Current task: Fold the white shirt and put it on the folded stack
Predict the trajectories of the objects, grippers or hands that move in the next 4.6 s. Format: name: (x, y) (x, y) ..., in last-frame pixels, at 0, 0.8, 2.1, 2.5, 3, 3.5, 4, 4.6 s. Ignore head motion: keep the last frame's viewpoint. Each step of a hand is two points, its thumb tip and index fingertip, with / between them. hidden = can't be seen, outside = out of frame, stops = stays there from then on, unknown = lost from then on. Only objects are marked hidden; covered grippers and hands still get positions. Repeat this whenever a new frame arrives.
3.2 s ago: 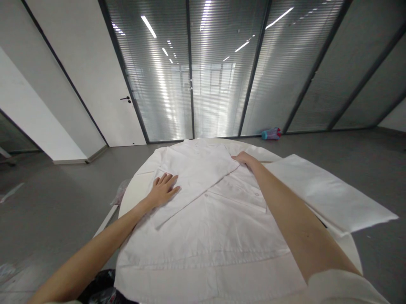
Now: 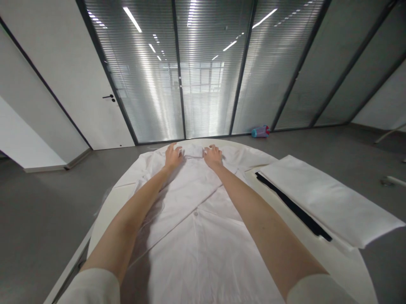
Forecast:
left hand: (181, 154)/(183, 149) (156, 156)/(155, 156) (181, 210)/(186, 191) (180, 208)/(186, 193) (175, 200)/(179, 191) stops
right hand: (206, 152)/(206, 149) (216, 154)/(221, 153) (214, 172)/(215, 163) (216, 180)/(215, 169) (228, 222)/(219, 203) (230, 212)/(222, 203) (230, 210)/(224, 202) (242, 197)/(241, 189)

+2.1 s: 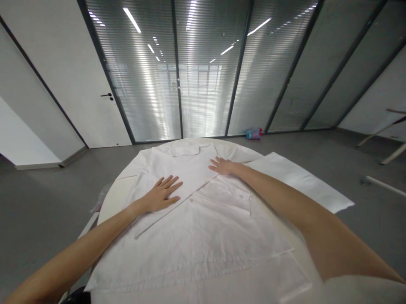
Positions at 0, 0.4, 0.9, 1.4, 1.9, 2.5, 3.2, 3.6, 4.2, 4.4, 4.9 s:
left hand: (178, 198)/(183, 183) (177, 197)/(183, 184) (174, 189)/(177, 183) (173, 188)/(176, 183) (172, 188)/(175, 184) (172, 188)/(175, 184) (173, 188)/(175, 183) (172, 186)/(175, 182) (278, 243)/(285, 242) (277, 236)/(279, 236) (242, 225)/(240, 229)
right hand: (209, 167)/(210, 160) (210, 174)/(209, 164) (218, 205)/(212, 192) (220, 198)/(214, 192) (221, 197)/(216, 191) (231, 187)/(231, 181) (243, 188)/(246, 189) (246, 189)/(245, 191) (246, 185)/(242, 179) (245, 184)/(241, 177) (234, 169)/(232, 169)

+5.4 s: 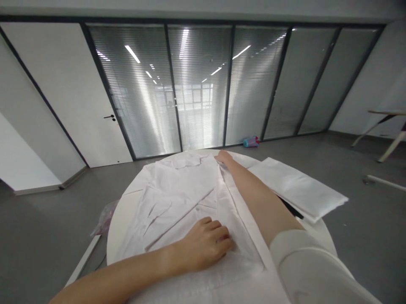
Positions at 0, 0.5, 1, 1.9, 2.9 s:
white shirt: (189, 211) (184, 214) (180, 214) (179, 214) (187, 220)
left hand: (227, 248)/(224, 246) (219, 261)/(214, 261) (216, 276)/(214, 274) (232, 271)/(234, 223) (213, 215)/(216, 218)
right hand: (215, 157)/(219, 156) (206, 154)/(206, 153) unknown

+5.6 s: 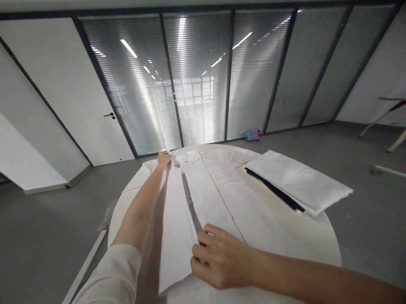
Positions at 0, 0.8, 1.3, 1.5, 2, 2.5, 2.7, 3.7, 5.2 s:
right hand: (194, 257)/(202, 266) (197, 259)/(206, 269) (210, 262)/(220, 272) (208, 264)/(219, 274) (211, 293)/(220, 277) (200, 223)/(195, 211) (205, 228)/(196, 215) (205, 235)/(193, 217) (208, 239)/(194, 215)

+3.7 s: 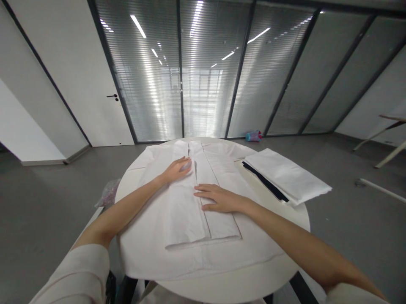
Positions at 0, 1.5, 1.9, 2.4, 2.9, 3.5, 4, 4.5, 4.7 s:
left hand: (191, 171)/(193, 162) (193, 182)/(198, 176) (195, 181)/(198, 175) (209, 215)/(218, 196) (211, 252)/(232, 232) (200, 257)/(221, 230) (210, 210)/(221, 204) (203, 169)/(202, 161) (203, 168)/(202, 162)
right hand: (202, 210)/(192, 196) (204, 213)/(193, 195) (203, 207)/(194, 192) (207, 188)/(202, 173) (207, 191)/(201, 176) (203, 198)/(199, 180) (200, 182)/(199, 171) (209, 215)/(207, 189) (213, 222)/(208, 194)

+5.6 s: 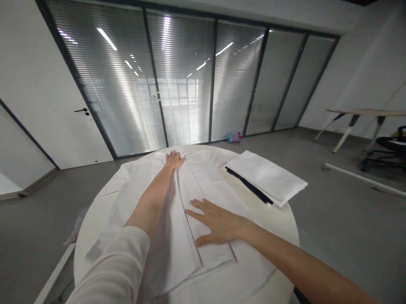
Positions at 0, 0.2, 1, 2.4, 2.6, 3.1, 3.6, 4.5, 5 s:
white shirt: (185, 209) (185, 209) (185, 209) (185, 209) (185, 209) (184, 210) (184, 209) (180, 191) (180, 191)
left hand: (185, 158)/(180, 155) (184, 157)/(179, 153) (168, 157)/(166, 154) (181, 260)/(187, 212) (183, 301)/(200, 241) (144, 270)/(173, 253) (142, 269)/(167, 258) (154, 200)/(155, 205) (155, 199)/(156, 205)

